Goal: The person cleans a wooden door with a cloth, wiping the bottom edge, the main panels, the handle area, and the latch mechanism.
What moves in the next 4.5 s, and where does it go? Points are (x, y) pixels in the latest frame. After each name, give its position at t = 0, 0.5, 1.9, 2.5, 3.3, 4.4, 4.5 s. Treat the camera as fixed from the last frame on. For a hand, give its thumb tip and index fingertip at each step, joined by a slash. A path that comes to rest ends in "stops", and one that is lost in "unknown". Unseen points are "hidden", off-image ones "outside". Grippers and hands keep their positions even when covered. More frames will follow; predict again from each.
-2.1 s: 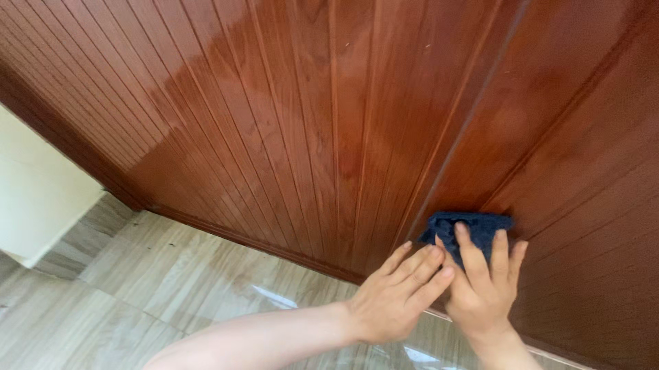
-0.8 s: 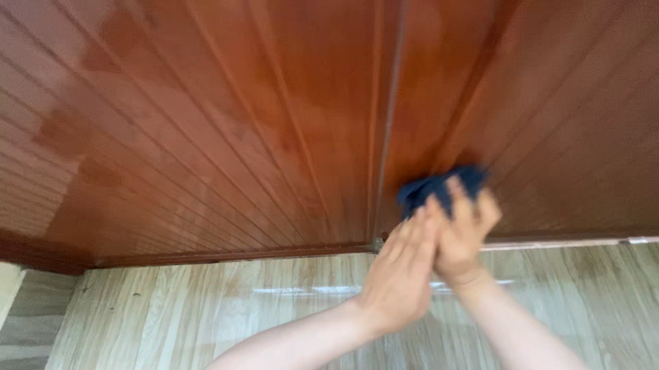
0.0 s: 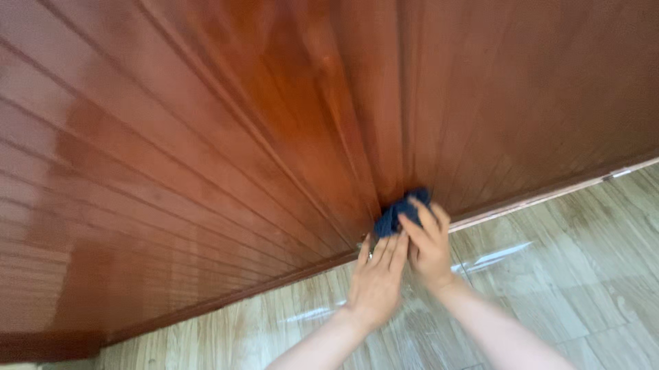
dark blue cloth: (402, 213) (425, 172) (412, 243) (369, 301) (348, 266) (419, 255) (421, 252)
left hand: (393, 273)/(401, 232) (420, 250)/(419, 203) (417, 280)/(411, 239) (357, 298)/(353, 291) (354, 285)/(350, 267) (433, 249)/(422, 233) (427, 245)/(417, 234)
right hand: (406, 226)/(402, 214) (422, 190)/(433, 170) (423, 246)/(419, 232) (404, 315)/(379, 287) (401, 310)/(382, 303) (446, 248)/(418, 232) (447, 248)/(421, 231)

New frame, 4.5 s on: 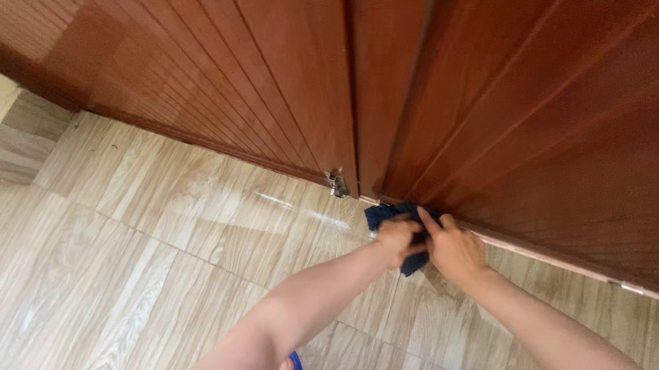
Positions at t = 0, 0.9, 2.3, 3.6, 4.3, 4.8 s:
dark blue cloth: (404, 228) (509, 253) outside outside outside outside
left hand: (415, 227)/(415, 212) (492, 247)/(494, 241) (643, 337)/(649, 319) (598, 314)/(593, 307) (567, 276)/(561, 274) (522, 240)/(518, 237)
right hand: (430, 241)/(419, 208) (518, 265)/(512, 241) outside outside outside outside

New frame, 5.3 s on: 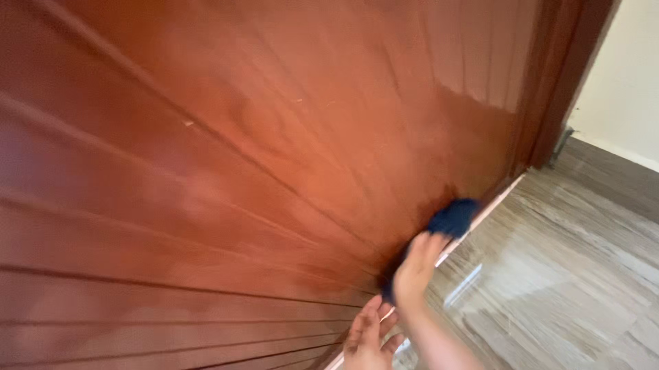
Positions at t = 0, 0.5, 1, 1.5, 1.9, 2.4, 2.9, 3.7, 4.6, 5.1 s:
dark blue cloth: (438, 231) (452, 170) (526, 46) (457, 82) (406, 138) (501, 1) outside outside hidden outside
left hand: (367, 316)/(375, 306) (382, 279)/(384, 253) (491, 169)/(480, 123) (479, 193)/(478, 146) (425, 184)/(413, 139) (479, 172)/(478, 115) (514, 166)/(532, 95) (546, 88)/outside unknown
right hand: (421, 238)/(439, 229) (424, 194)/(443, 155) (513, 65)/(525, 28) (496, 69)/(508, 42) (408, 146)/(406, 112) (491, 8)/outside outside outside unknown

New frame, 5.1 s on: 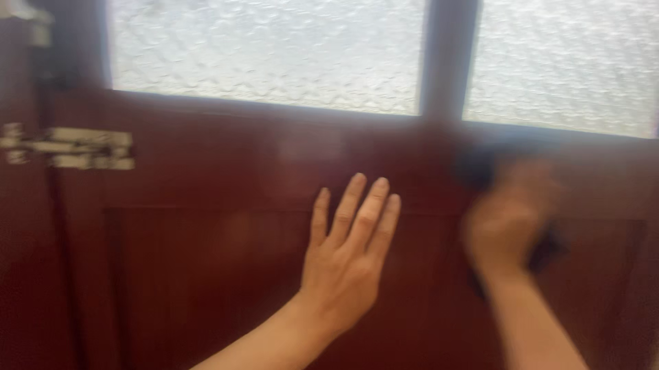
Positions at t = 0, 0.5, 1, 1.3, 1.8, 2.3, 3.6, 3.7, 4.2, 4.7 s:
dark blue cloth: (505, 195) (241, 224) (211, 293) outside (169, 358) outside (271, 327) (271, 347) outside (275, 330)
left hand: (364, 243)/(387, 197) (229, 305)/(223, 262) outside/(109, 326) outside outside outside outside/(200, 348) outside outside outside/(249, 344)
right hand: (485, 195)/(489, 164) (220, 232)/(210, 205) (164, 308)/(154, 279) outside outside/(147, 340) outside (244, 352)/(240, 330) outside/(239, 348) outside unknown

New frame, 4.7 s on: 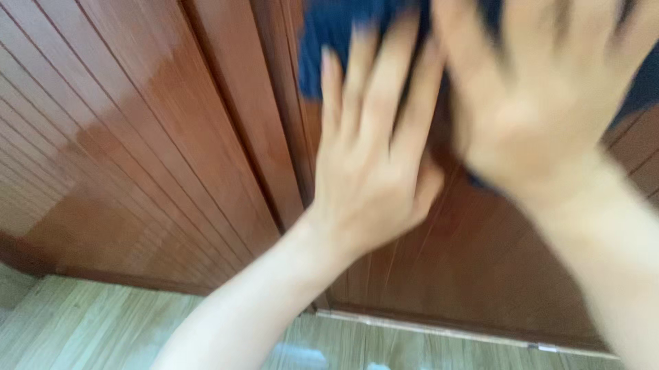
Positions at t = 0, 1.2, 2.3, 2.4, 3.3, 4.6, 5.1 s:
dark blue cloth: (463, 51) (407, 171) (455, 208) (439, 243) (410, 258) (417, 189) (376, 243)
left hand: (408, 150)/(420, 68) (394, 252)/(365, 203) (429, 289)/(397, 212) (417, 315)/(392, 240) (391, 330)/(370, 272) (394, 265)/(379, 233) (386, 321)/(370, 273)

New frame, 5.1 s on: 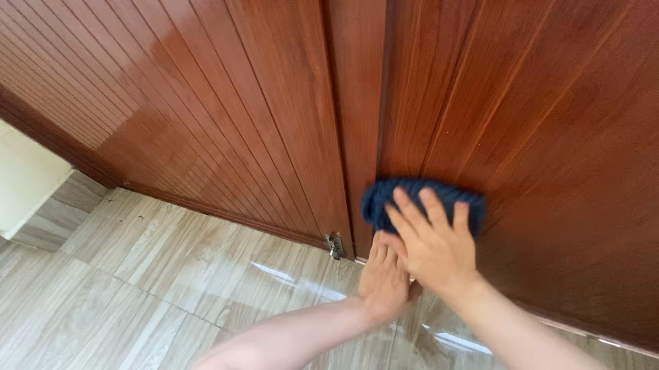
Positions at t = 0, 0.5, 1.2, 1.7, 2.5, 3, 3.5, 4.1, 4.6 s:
dark blue cloth: (422, 206) (455, 175) outside outside hidden outside outside outside outside
left hand: (419, 286)/(409, 236) (433, 258)/(422, 220) outside outside outside outside (651, 315)/outside outside outside
right hand: (382, 234)/(393, 202) (417, 221)/(426, 175) outside outside unknown

